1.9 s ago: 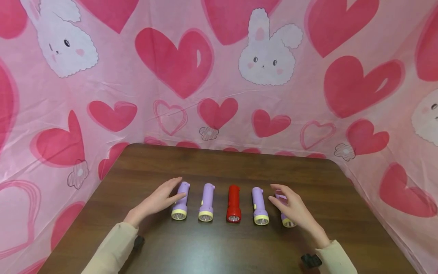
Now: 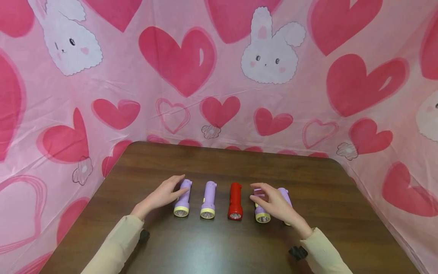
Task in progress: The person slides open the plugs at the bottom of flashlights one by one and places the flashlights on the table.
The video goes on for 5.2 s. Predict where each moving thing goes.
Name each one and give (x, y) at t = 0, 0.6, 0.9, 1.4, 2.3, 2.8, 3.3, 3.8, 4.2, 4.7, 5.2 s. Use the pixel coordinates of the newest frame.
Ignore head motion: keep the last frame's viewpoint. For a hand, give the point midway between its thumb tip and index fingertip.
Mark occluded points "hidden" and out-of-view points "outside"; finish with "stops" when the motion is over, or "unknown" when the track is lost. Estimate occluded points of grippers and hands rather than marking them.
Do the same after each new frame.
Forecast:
right hand: (251, 195) (244, 195) (238, 195) (232, 195) (218, 196) (214, 197) (206, 199) (202, 200) (199, 200) (192, 201) (188, 202)

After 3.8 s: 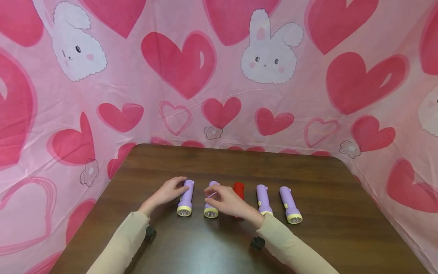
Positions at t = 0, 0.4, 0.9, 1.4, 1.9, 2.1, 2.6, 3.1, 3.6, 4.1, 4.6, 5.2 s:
right hand: (205, 199) (201, 199) (195, 200) (191, 201) (188, 207) (188, 210) (186, 210) (186, 210) (185, 210) (185, 211) (183, 208) (183, 203)

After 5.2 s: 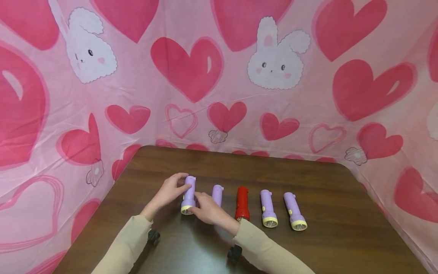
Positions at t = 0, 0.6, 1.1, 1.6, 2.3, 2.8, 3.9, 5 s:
purple flashlight with yellow rim: (189, 196) (192, 190) (195, 189) (197, 188) (199, 189) (201, 190) (206, 191) (206, 191)
left hand: (188, 182) (190, 177) (193, 176) (195, 176) (196, 178) (197, 177) (201, 178) (202, 178)
right hand: (188, 206) (193, 198) (194, 198) (196, 198) (199, 198) (201, 198) (207, 201) (208, 201)

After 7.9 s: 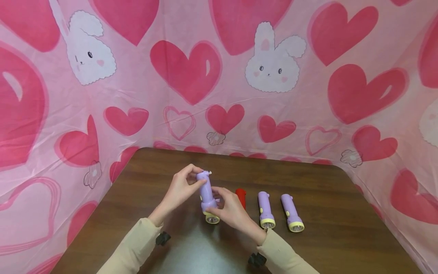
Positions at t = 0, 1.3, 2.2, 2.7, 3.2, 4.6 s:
purple flashlight with yellow rim: (206, 192) (206, 193) (203, 194) (198, 194) (193, 197) (188, 198)
left hand: (204, 179) (206, 178) (203, 178) (198, 177) (195, 180) (190, 182)
right hand: (206, 201) (207, 202) (203, 204) (199, 205) (194, 208) (187, 211)

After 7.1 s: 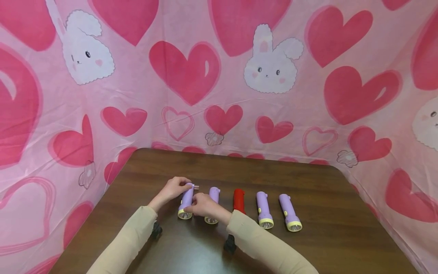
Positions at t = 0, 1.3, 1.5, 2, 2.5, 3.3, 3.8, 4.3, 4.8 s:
right hand: (186, 213) (192, 204) (197, 202) (207, 199) (213, 200) (215, 211) (214, 213) stops

